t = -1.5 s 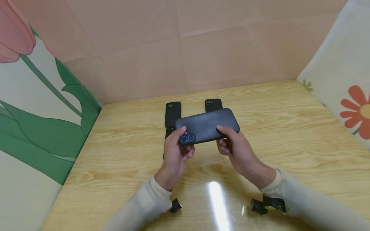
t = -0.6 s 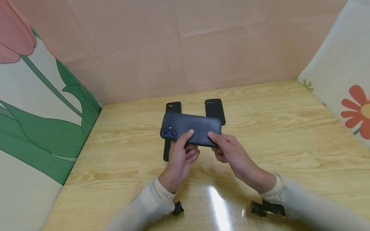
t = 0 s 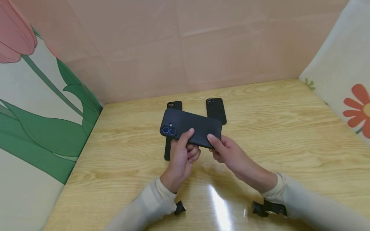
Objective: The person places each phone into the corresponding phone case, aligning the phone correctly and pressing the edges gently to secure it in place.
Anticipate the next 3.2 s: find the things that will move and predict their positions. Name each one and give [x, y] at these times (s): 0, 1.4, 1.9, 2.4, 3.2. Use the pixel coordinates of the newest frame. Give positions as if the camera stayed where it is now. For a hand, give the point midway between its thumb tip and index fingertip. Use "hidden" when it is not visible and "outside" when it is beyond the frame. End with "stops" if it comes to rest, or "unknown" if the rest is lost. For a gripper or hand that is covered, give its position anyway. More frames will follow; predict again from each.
blue phone in black case: [191, 128] [189, 126] [195, 121] [200, 126] [205, 124]
left hand: [203, 133] [209, 138] [214, 136] [212, 141] [212, 141]

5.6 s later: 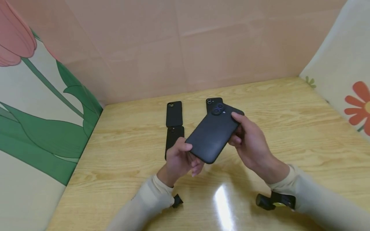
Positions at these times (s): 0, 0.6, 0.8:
blue phone in black case: [214, 132] [206, 122] [203, 124]
left hand: [201, 155] [215, 149] [211, 136]
right hand: [240, 117] [224, 137] [220, 137]

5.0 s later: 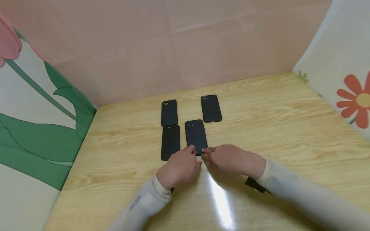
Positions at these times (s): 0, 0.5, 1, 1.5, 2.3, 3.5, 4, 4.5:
blue phone in black case: [196, 137] [192, 117] [192, 112] stops
glossy black phone: [171, 142] [171, 142] [171, 142] [168, 147] [185, 159] [206, 150] [202, 151] [195, 146]
left hand: [207, 161] [202, 142] [201, 127] [189, 139] [211, 164] [197, 133] [199, 127] [193, 127]
right hand: [216, 159] [209, 135] [208, 126] [207, 148] [208, 163] [220, 148] [217, 143] [215, 138]

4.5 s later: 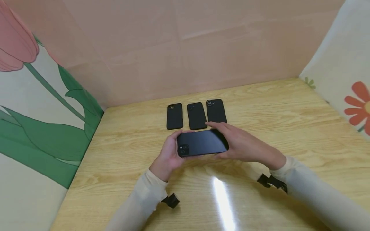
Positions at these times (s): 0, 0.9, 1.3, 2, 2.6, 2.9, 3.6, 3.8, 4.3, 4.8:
glossy black phone: [203, 143] [203, 141] [216, 133] [217, 138] [223, 132] [223, 131] [219, 132] [217, 134] [211, 138] hidden
matte black phone case: [175, 116] [175, 116] [175, 115] [176, 124] [193, 153] [194, 154] [175, 122] [187, 132] [211, 140] hidden
left hand: [198, 130] [195, 127] [185, 127] [188, 141] [206, 158] [201, 154] [183, 127] [194, 133] [214, 142] unknown
right hand: [220, 141] [222, 122] [232, 117] [235, 119] [239, 117] [240, 117] [239, 117] [238, 118] [232, 121] unknown

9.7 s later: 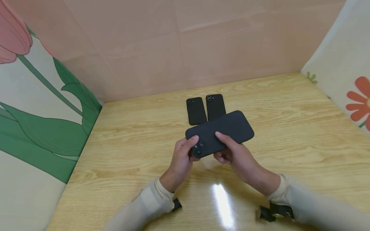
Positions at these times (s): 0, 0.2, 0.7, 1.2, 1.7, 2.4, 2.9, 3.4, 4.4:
glossy black phone: [220, 133] [210, 132] [207, 128] [194, 130] [191, 132] [189, 134] [194, 137] [193, 136] hidden
matte black phone case: [220, 133] [210, 132] [207, 128] [194, 130] [191, 132] [189, 134] [194, 137] [193, 136] hidden
left hand: [209, 138] [200, 136] [213, 140] [206, 141] [212, 142] [212, 143] [216, 145] [218, 145] unknown
right hand: [225, 137] [232, 133] [229, 133] [225, 148] [220, 149] [224, 152] stops

